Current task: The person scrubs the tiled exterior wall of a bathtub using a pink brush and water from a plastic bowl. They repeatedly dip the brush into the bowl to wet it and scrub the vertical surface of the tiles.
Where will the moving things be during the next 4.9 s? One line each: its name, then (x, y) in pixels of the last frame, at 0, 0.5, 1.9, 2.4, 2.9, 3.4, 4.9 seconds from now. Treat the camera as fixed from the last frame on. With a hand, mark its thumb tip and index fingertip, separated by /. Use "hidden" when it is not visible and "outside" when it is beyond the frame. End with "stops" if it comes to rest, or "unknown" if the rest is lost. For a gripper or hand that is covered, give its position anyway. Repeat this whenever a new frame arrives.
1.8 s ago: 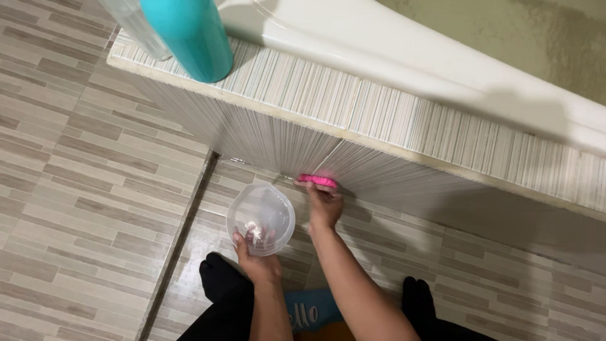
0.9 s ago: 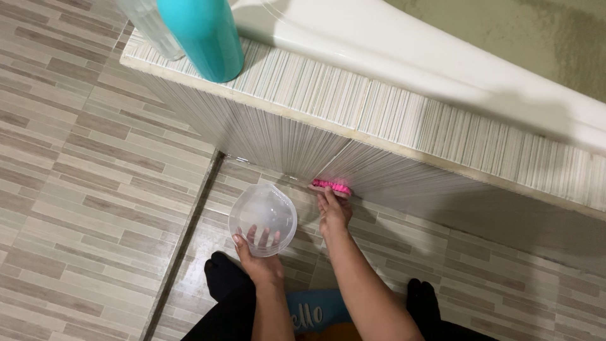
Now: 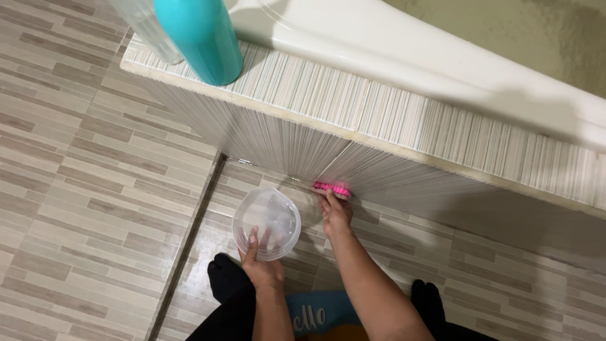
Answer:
pink scrub brush: (331, 189) (335, 179) (335, 190) (362, 195) (371, 199) (382, 206) (409, 217)
clear plastic bowl: (266, 224) (265, 223) (272, 228) (289, 229) (304, 228) (309, 230) (315, 236)
left hand: (252, 237)/(241, 228) (243, 239)/(239, 227) (254, 243)/(243, 228) (270, 240)/(259, 225) (275, 234)/(275, 223) (287, 235)/(281, 223) (296, 244)/(287, 229)
right hand: (328, 189)/(332, 189) (339, 180)/(331, 179) (331, 190)/(336, 191) (367, 196)/(362, 194) (372, 199)/(370, 198) (385, 205)/(382, 206) (398, 216)/(416, 217)

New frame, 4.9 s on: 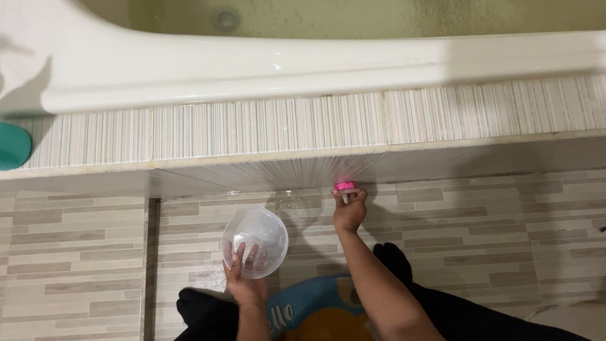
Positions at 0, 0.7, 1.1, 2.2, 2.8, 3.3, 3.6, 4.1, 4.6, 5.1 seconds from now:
pink scrub brush: (346, 189) (352, 179) (342, 184) (330, 185) (333, 178) (331, 184) (332, 186) (345, 185) stops
right hand: (335, 191)/(352, 186) (335, 184)/(355, 181) (333, 188)/(349, 187) (332, 183)/(332, 183) (332, 178)/(338, 176) (330, 182)/(335, 183) (328, 186)/(333, 187) (332, 188)/(350, 187) stops

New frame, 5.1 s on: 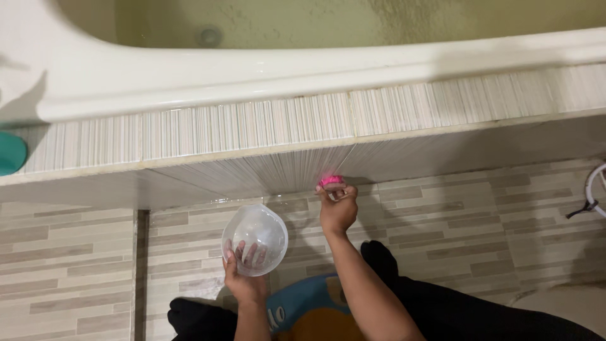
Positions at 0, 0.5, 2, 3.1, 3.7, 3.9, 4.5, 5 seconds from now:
pink scrub brush: (331, 183) (342, 173) (340, 183) (370, 176) (375, 175) (365, 176) (358, 172) (358, 178)
clear plastic bowl: (255, 240) (258, 241) (254, 239) (276, 231) (283, 229) stops
left hand: (228, 255)/(228, 243) (230, 255)/(231, 240) (228, 252)/(228, 241) (249, 238)/(250, 226) (256, 234)/(257, 222) stops
right hand: (318, 187)/(338, 186) (327, 178)/(350, 175) (346, 179)/(337, 182) (375, 173)/(368, 171) (371, 175)/(386, 168) (357, 176)/(370, 171) (347, 176)/(363, 168) (352, 177)/(360, 172)

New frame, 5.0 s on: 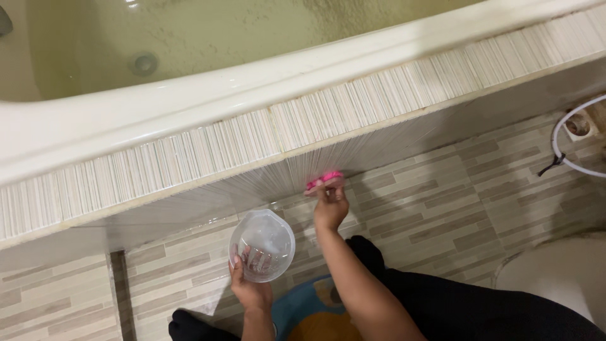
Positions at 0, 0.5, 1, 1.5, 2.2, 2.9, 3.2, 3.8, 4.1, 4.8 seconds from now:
pink scrub brush: (324, 182) (315, 184) (318, 181) (286, 184) (247, 283) (277, 288) (285, 278) (311, 205) (353, 170) (320, 184)
clear plastic bowl: (261, 246) (262, 246) (261, 246) (258, 246) (259, 268) (295, 276) (296, 264) (293, 244) (290, 243) (279, 249)
left hand: (235, 259)/(235, 245) (236, 259)/(236, 246) (235, 261)/(234, 247) (229, 263)/(228, 246) (233, 290)/(230, 272) (264, 288)/(259, 270) (269, 276)/(266, 259) (269, 256)/(261, 244) (265, 251)/(259, 240) (252, 257)/(250, 247)
right hand: (318, 181)/(325, 175) (309, 189)/(321, 178) (313, 181)/(320, 175) (286, 186)/(291, 177) (256, 304)/(258, 271) (288, 297)/(287, 278) (295, 287)/(298, 266) (316, 205)/(316, 196) (357, 170)/(358, 167) (321, 181)/(319, 185)

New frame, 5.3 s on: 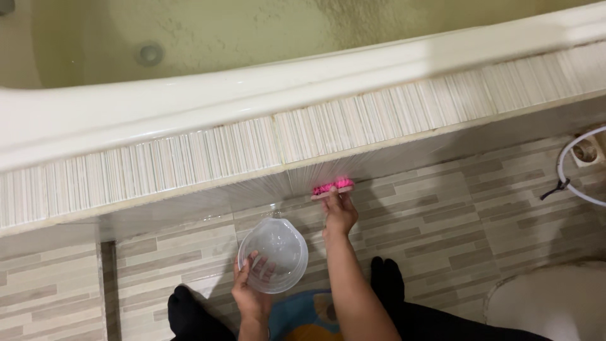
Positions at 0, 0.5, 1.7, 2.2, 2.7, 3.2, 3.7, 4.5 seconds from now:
pink scrub brush: (332, 189) (310, 188) (317, 186) (347, 184) (368, 176) (351, 186) (366, 176) (357, 176)
clear plastic bowl: (273, 256) (255, 255) (263, 259) stops
left hand: (245, 264)/(244, 250) (226, 266)/(227, 251) (232, 266)/(237, 254) (237, 263)/(240, 253) (238, 265)/(244, 251) (246, 265)/(245, 250) (245, 261)/(251, 246) (239, 263)/(245, 246)
right hand: (333, 188)/(337, 185) (313, 188)/(309, 188) (318, 186)/(317, 186) (350, 182)/(350, 180) (372, 173)/(367, 168) (350, 186)/(358, 182) (364, 177)/(374, 167) (357, 176)/(362, 166)

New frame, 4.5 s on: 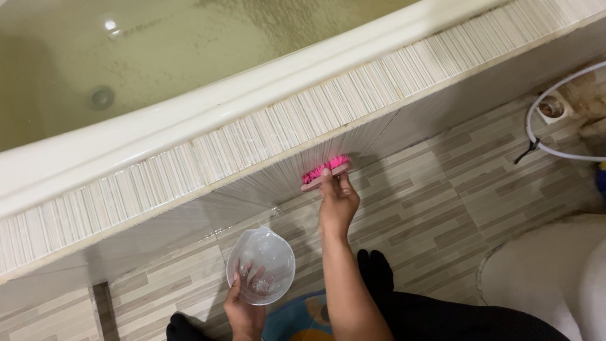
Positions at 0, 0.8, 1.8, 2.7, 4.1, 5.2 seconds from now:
pink scrub brush: (326, 171) (328, 172) (313, 183) (341, 171) (330, 153) (315, 205)
clear plastic bowl: (260, 266) (263, 262) (261, 264) (266, 261) (271, 251) (303, 233)
left hand: (234, 277)/(239, 260) (235, 274)/(239, 258) (235, 279)/(238, 263) (240, 272)/(245, 256) (244, 262)/(249, 246) (274, 241)/(279, 227)
right hand: (325, 172)/(330, 161) (331, 167)/(328, 168) (313, 179)/(314, 180) (344, 166)/(346, 163) (314, 161)/(339, 147) (309, 226)/(318, 200)

